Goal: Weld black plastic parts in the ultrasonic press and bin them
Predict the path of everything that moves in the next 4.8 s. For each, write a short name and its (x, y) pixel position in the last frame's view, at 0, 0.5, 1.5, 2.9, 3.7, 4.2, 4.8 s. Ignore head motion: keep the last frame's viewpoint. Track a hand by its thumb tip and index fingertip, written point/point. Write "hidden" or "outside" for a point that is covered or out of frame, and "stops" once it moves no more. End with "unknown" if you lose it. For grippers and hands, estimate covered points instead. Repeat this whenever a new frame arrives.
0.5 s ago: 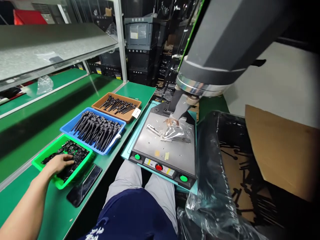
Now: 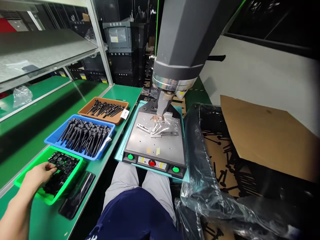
black plastic stem with round head: hidden hidden (144, 160) (153, 163) (161, 147) (158, 128) (158, 122)
small black round cap: (54, 169) (123, 153) (143, 158) (153, 159) (165, 138) (162, 124) (161, 117)
clear plastic film: (164, 126) (164, 126) (164, 126) (164, 126) (156, 123) (157, 121) (154, 119)
left hand: (62, 167)/(56, 170) (120, 153)/(119, 152) (141, 159)/(141, 155) (150, 159)/(149, 158) (154, 131)/(154, 127) (156, 124)/(151, 120) (152, 119)/(150, 112)

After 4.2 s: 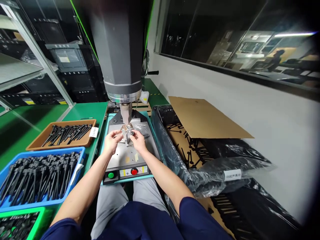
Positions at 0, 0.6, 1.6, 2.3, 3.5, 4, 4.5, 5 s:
small black round cap: (131, 133) (129, 126) hidden hidden hidden hidden hidden hidden
left hand: (124, 135)/(121, 132) (120, 131)/(117, 125) (121, 133)/(118, 127) (118, 137)/(116, 130) (110, 173)/(104, 164) (105, 163)/(102, 159) (122, 143)/(120, 137) (123, 132)/(121, 132)
right hand: (130, 136)/(130, 131) (126, 129)/(126, 124) (134, 124)/(135, 126) (135, 125)/(134, 128) (157, 168)/(160, 156) (157, 169)/(161, 157) (158, 166)/(160, 157) (140, 151)/(140, 148)

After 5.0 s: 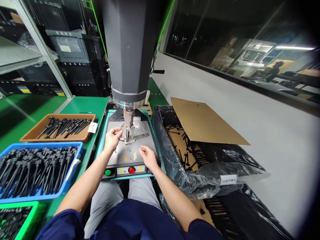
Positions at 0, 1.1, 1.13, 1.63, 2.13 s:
black plastic stem with round head: (127, 133) (127, 131) (127, 131) (141, 144) (127, 153)
small black round cap: hidden hidden hidden (142, 140) (129, 148)
clear plastic film: (128, 129) (125, 128) (125, 128) (131, 132) (124, 134)
left hand: (124, 130)/(121, 129) (124, 130)/(121, 126) (124, 130)/(121, 126) (127, 141)/(126, 137) (127, 162)/(127, 157)
right hand: (140, 150)/(139, 147) (128, 124)/(128, 121) (128, 124)/(128, 121) (137, 143)/(141, 140) (126, 152)/(131, 148)

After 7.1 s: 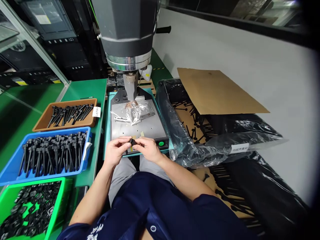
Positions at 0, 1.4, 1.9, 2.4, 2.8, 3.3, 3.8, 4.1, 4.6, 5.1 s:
black plastic stem with round head: (134, 143) (148, 130) (139, 118) (133, 111) stops
small black round cap: (133, 141) (146, 125) (138, 111) (134, 105) hidden hidden hidden hidden hidden hidden
clear plastic film: (133, 111) (133, 111) (130, 111) (127, 109) (126, 107) (127, 109) (126, 109) (126, 110) (127, 110) (128, 112)
left hand: (131, 144)/(129, 141) (128, 128)/(126, 122) (129, 118)/(124, 114) (122, 113)/(118, 107) (120, 110)/(116, 104) (120, 112)/(117, 106) (120, 112)/(117, 106) (120, 112)/(117, 106) (122, 114)/(118, 108) (123, 116)/(119, 111)
right hand: (133, 146)/(133, 147) (146, 124)/(145, 123) (136, 112)/(136, 110) (134, 107)/(134, 103) (131, 104)/(131, 101) (137, 104)/(135, 101) (132, 104)/(130, 102) (131, 106)/(132, 102) (138, 100)/(139, 103) (138, 101)/(139, 105)

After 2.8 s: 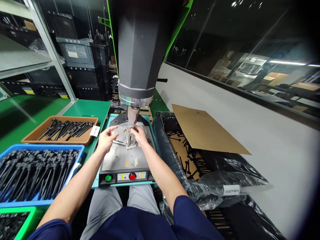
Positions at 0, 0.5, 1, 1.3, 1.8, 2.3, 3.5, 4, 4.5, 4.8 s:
left hand: (120, 133)/(117, 127) (120, 136)/(118, 129) (120, 135)/(117, 128) (120, 136)/(118, 129) (121, 138)/(118, 131) (121, 139)/(119, 133) (118, 142)/(116, 140) (102, 169)/(98, 164) (106, 177)/(101, 168) (102, 171)/(99, 164)
right hand: (131, 129)/(131, 126) (136, 130)/(134, 127) (131, 129)/(130, 127) (130, 131)/(132, 127) (138, 126)/(138, 129) (137, 127)/(138, 131) (137, 130)/(136, 134) (154, 165)/(156, 159) (156, 174)/(159, 164) (155, 174)/(159, 163)

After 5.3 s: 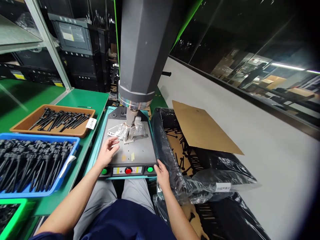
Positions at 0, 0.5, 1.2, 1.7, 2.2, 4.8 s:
black plastic stem with round head: (128, 133) (128, 133) (128, 132) (135, 133) (139, 145) hidden
left hand: (119, 146)/(116, 139) (122, 133)/(119, 129) (123, 130)/(120, 125) (123, 132)/(120, 126) (121, 152)/(119, 152) outside
right hand: (156, 165)/(157, 160) (137, 152)/(136, 150) (131, 128)/(133, 123) (132, 130)/(133, 127) (135, 146)/(138, 141) unknown

